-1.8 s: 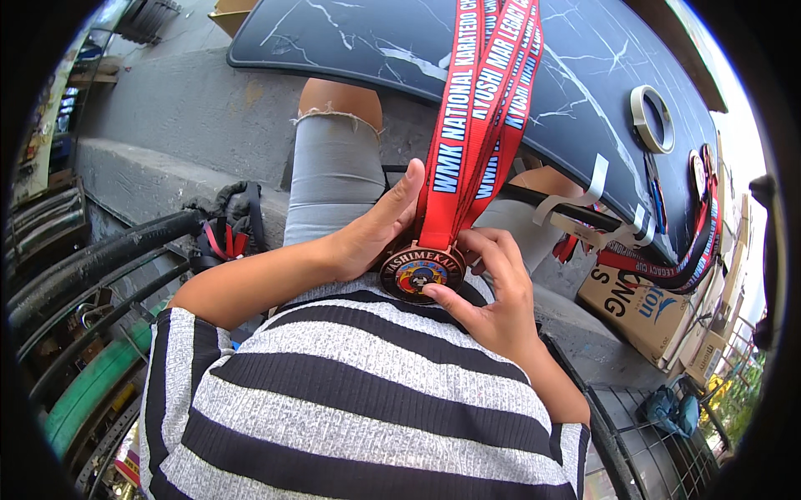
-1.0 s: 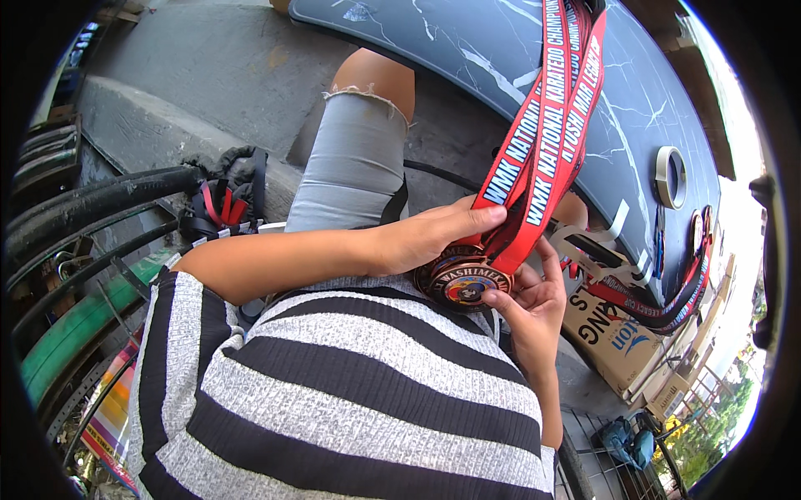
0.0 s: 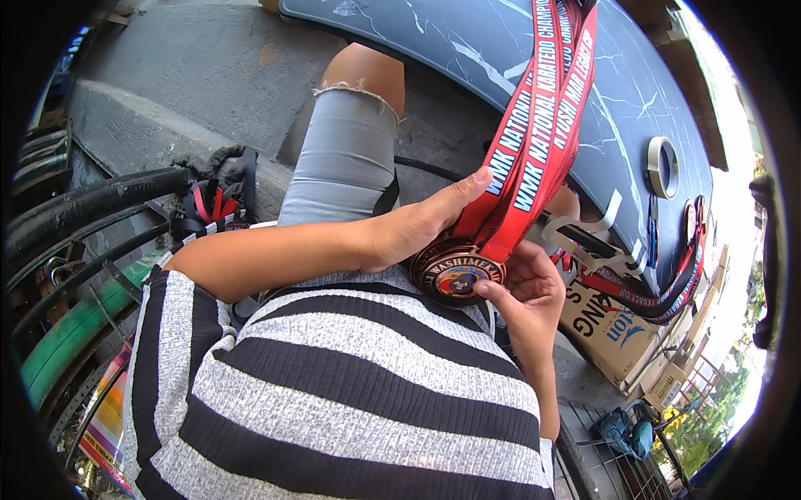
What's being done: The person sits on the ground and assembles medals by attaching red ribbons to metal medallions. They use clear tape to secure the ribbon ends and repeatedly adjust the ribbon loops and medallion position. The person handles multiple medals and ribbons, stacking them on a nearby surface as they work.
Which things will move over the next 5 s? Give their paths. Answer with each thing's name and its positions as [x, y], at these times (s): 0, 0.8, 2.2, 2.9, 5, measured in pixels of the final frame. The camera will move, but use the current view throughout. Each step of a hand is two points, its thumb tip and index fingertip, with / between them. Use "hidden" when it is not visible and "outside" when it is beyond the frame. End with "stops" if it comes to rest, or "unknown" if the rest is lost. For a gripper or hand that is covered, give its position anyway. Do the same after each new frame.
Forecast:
bunch of medals with red ribbons: [516, 194] [504, 186] [539, 190] [517, 173] [673, 254]
left hand: [482, 161]/[508, 199] [469, 146]/[505, 214] [494, 225]/[512, 219] [466, 287]/[502, 246] [448, 355]/[535, 318]
right hand: [477, 286]/[504, 236] [466, 266]/[478, 229] [504, 276]/[526, 244] [616, 48]/[618, 37] unknown

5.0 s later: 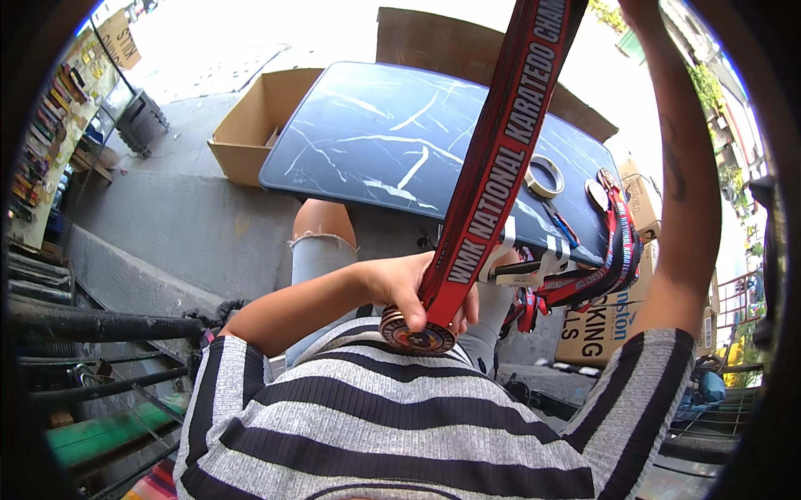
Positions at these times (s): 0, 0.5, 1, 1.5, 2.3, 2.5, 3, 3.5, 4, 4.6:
bunch of medals with red ribbons: [486, 206] [441, 234] [439, 216] [444, 223] [435, 244] [438, 249] [430, 248] [425, 248] [432, 244] [433, 246]
strip of clear tape: [504, 246] [504, 246] [504, 246] [504, 246] [504, 246] [504, 246] [504, 246] [506, 247] [452, 265] [425, 271]
left hand: [410, 336]/[473, 312] [427, 292]/[437, 306] [438, 309]/[450, 311] [444, 312]/[451, 305] [439, 294]/[446, 280] [444, 293]/[445, 279] [430, 278]/[438, 285] [428, 277]/[442, 288] [430, 280]/[442, 287] [434, 287]/[444, 295]

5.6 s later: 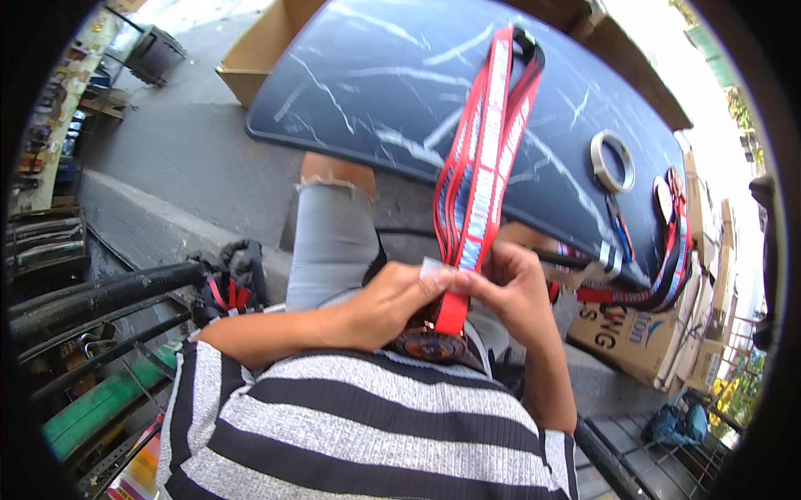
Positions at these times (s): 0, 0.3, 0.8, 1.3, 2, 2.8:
bunch of medals with red ribbons: [471, 219] [469, 211] [470, 201] [469, 201] [480, 220] [483, 220]
left hand: [445, 274]/[467, 291] [440, 274]/[460, 294] [435, 271]/[463, 279] [425, 266]/[435, 274] [436, 267]/[430, 271] [439, 267]/[439, 265]
right hand: [455, 278]/[466, 274] [454, 277]/[446, 263] [460, 279]/[451, 277] [455, 277]/[456, 273] [469, 279]/[465, 259] [473, 284]/[472, 267]

